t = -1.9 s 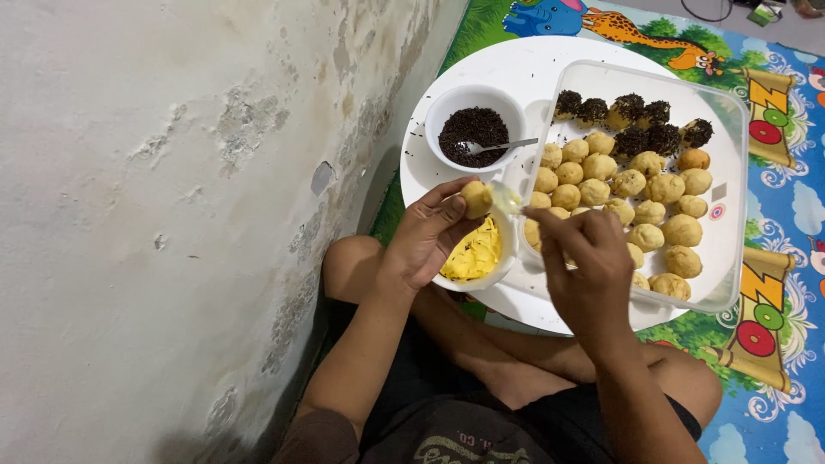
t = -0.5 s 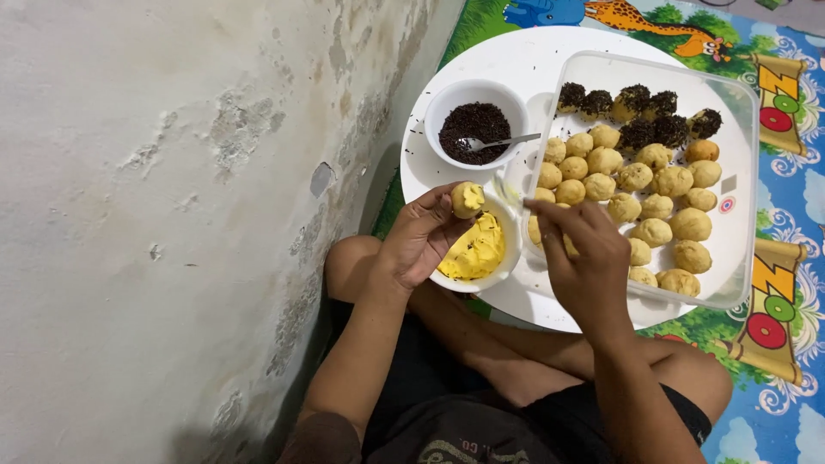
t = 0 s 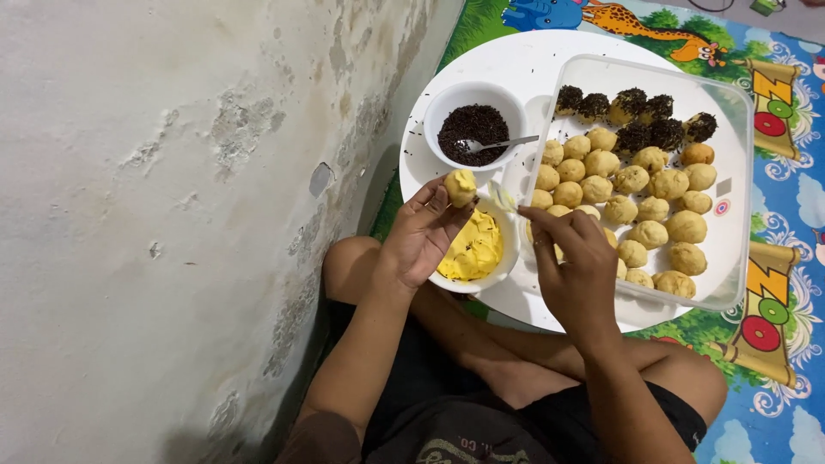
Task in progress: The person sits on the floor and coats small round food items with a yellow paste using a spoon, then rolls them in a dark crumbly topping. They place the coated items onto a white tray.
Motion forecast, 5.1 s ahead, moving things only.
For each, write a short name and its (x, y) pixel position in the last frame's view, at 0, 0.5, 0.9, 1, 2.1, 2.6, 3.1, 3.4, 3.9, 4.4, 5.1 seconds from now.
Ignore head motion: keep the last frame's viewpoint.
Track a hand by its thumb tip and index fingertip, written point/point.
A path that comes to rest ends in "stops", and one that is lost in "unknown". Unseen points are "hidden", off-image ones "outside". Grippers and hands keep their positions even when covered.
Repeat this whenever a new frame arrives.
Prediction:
small round yellow pastry ball: (460, 186) (447, 177) (445, 178) (443, 178) (470, 189) (459, 179) (458, 179) (463, 182) (463, 181) (452, 173) (464, 182)
metal spoon smeared with yellow paste: (505, 201) (518, 199) hidden hidden (487, 164) (486, 203) (485, 200) (481, 183) (483, 187) (475, 205) (493, 184)
left hand: (442, 190)/(452, 177) (428, 181)/(438, 164) (428, 185)/(438, 170) (427, 185)/(436, 170) (455, 194)/(458, 171) (445, 187)/(448, 168) (441, 189)/(446, 168) (448, 191)/(453, 168) (458, 194)/(449, 171) (437, 184)/(436, 163) (454, 198)/(443, 173)
right hand: (540, 224)/(523, 212) (553, 226)/(541, 215) (510, 309)/(521, 319) (515, 305)/(525, 312) (522, 187)/(509, 175) (522, 226)/(510, 211) (513, 228)/(501, 208) (512, 218)/(501, 197) (514, 220)/(500, 198) (506, 235)/(495, 215) (523, 220)/(512, 198)

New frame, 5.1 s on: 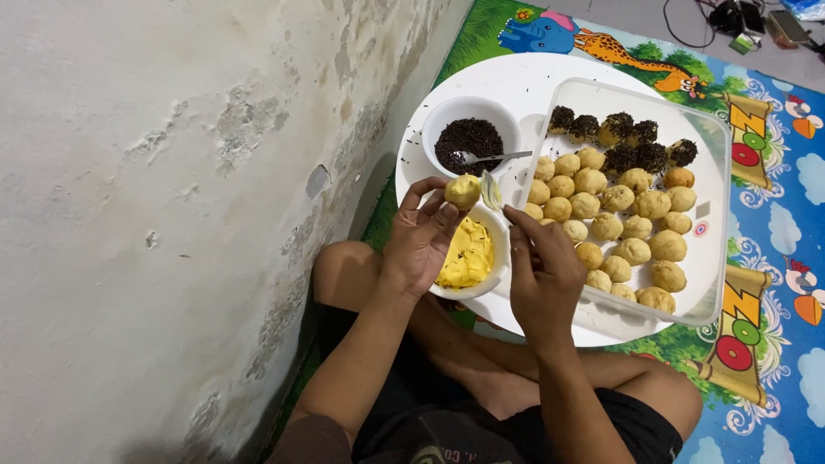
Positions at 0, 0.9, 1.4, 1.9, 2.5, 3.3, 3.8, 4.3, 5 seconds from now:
small round yellow pastry ball: (463, 192) (465, 194) (461, 191) (453, 183) (460, 189) (453, 185) (455, 177) (459, 179) (447, 171)
metal spoon smeared with yellow paste: (492, 195) (484, 189) (479, 195) (483, 209) (485, 197) (488, 193) (490, 182) (486, 178) (472, 195)
left hand: (453, 207)/(443, 182) (443, 199)/(443, 180) (445, 196)/(448, 175) (431, 190)/(444, 178) (441, 197)/(450, 177) (434, 195)/(440, 176) (436, 187)/(443, 170) (438, 187)/(449, 176) (428, 181)/(437, 169)
right hand: (520, 231)/(510, 209) (519, 215)/(506, 201) (517, 229)/(500, 207) (520, 239)/(504, 219) (514, 227)/(507, 208) (517, 226)/(508, 205) (515, 217)/(507, 197) (512, 214)/(505, 193) (496, 232)/(485, 211)

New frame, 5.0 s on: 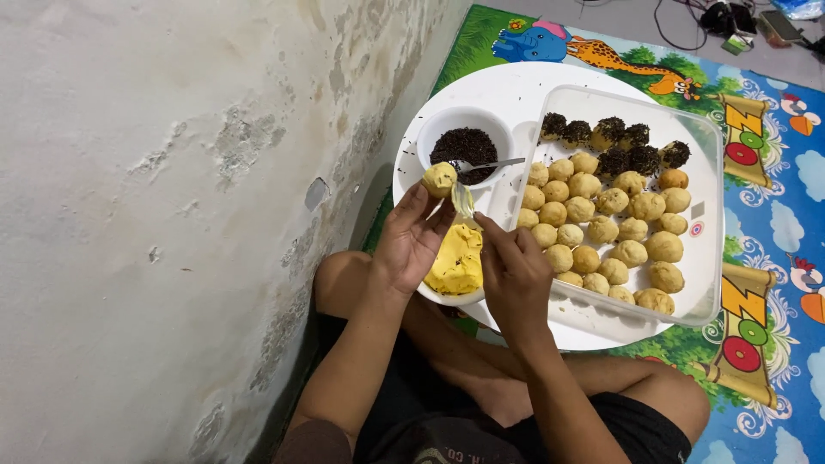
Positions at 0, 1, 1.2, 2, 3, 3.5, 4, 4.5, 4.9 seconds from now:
small round yellow pastry ball: (440, 179) (439, 183) (436, 185) (451, 194) (449, 200) (446, 193) (452, 192) (452, 190) (452, 185)
metal spoon smeared with yellow paste: (464, 202) (461, 201) (463, 212) (474, 186) (479, 189) (467, 212) (475, 191) (473, 190) (488, 183)
left hand: (422, 190)/(430, 178) (438, 205)/(433, 177) (431, 205)/(431, 181) (438, 212)/(444, 191) (433, 216)/(439, 193) (432, 206)/(436, 181) (439, 210)/(443, 188) (441, 206)/(444, 187) (437, 199)/(441, 181)
right hand: (489, 238)/(478, 217) (488, 237)/(477, 216) (494, 244)/(484, 226) (496, 225)/(487, 202) (506, 225)/(497, 204) (497, 244)/(486, 226) (498, 227)/(489, 204) (500, 225)/(491, 206) (514, 218)/(505, 198)

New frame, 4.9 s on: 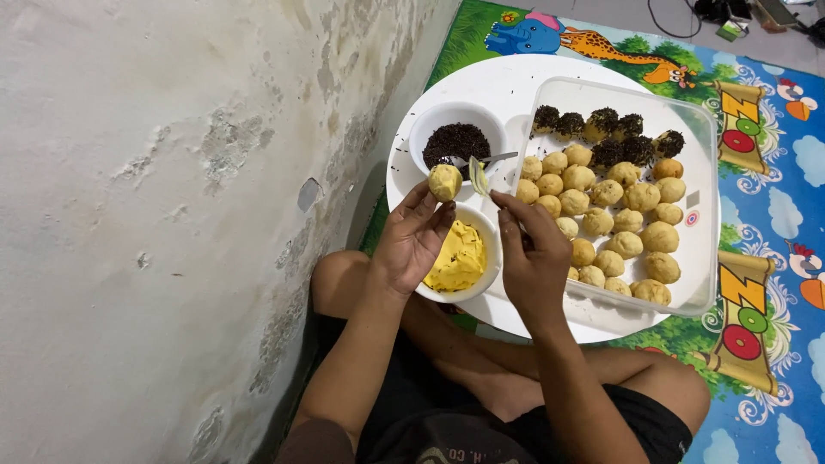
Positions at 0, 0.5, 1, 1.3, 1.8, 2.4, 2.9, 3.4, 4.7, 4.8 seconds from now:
metal spoon smeared with yellow paste: (480, 179) (475, 185) (463, 195) (474, 195) (456, 209) (457, 194) (463, 185) (469, 184) (456, 193) (456, 204)
left hand: (430, 196)/(434, 178) (431, 201)/(439, 182) (435, 206)/(432, 178) (432, 204)/(419, 177) (432, 206)/(420, 179) (424, 196)/(425, 174) (431, 200)/(421, 172) (422, 199)/(423, 184) stops
right hand: (507, 213)/(498, 193) (507, 215)/(496, 198) (496, 229)/(482, 211) (504, 231)/(491, 213) (491, 238)/(478, 223) (493, 223)/(480, 206) (495, 217)/(482, 200) (499, 218)/(489, 197) (484, 224)/(473, 205) (484, 232)/(474, 214)

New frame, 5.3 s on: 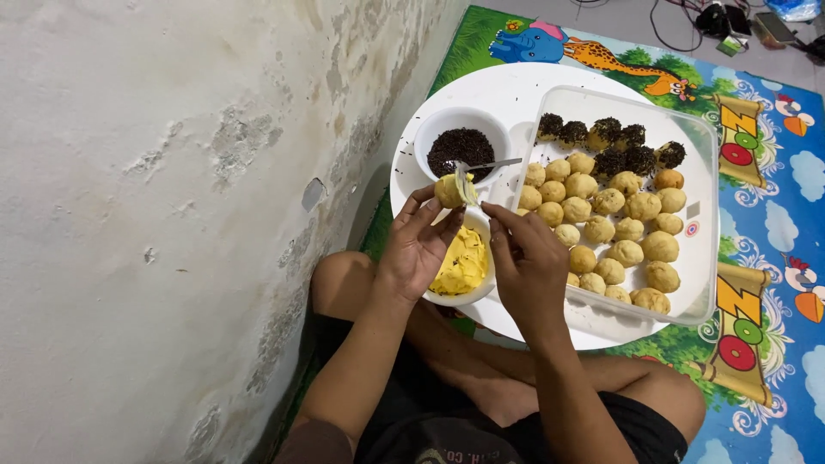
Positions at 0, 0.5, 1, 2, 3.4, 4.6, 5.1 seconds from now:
metal spoon smeared with yellow paste: (468, 191) (472, 211) (456, 217) (473, 197) (465, 204) (483, 195) (482, 189)
right hand: (498, 224)/(488, 205) (500, 245)/(493, 225) (482, 249)/(474, 231) (499, 228)/(487, 224) (498, 238)/(486, 221) (513, 232)/(506, 214) (513, 224)/(505, 207)

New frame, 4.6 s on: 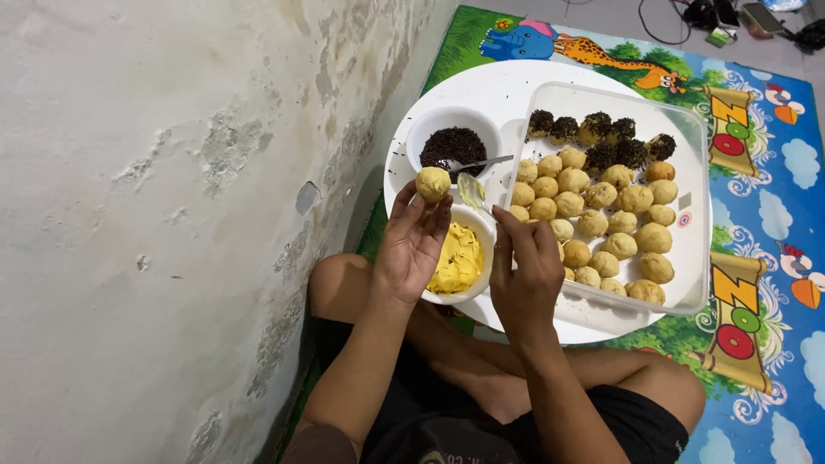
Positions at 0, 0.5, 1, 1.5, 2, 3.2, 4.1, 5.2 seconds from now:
metal spoon smeared with yellow paste: (473, 193) (472, 187) (478, 194) (456, 209) (466, 204) (457, 208) (463, 188) (448, 196)
left hand: (417, 199)/(416, 182) (418, 200)/(421, 185) (418, 202)/(421, 185) (420, 200)/(417, 180) (424, 206)/(423, 182) (427, 208)/(419, 179) (431, 210)/(418, 185) (418, 202)/(407, 179)
right hand: (504, 229)/(496, 211) (504, 220)/(495, 204) (509, 221)/(498, 207) (489, 238)/(479, 223) (498, 230)/(489, 217) (490, 234)/(473, 218) (495, 221)/(484, 207) (481, 226)/(472, 211)

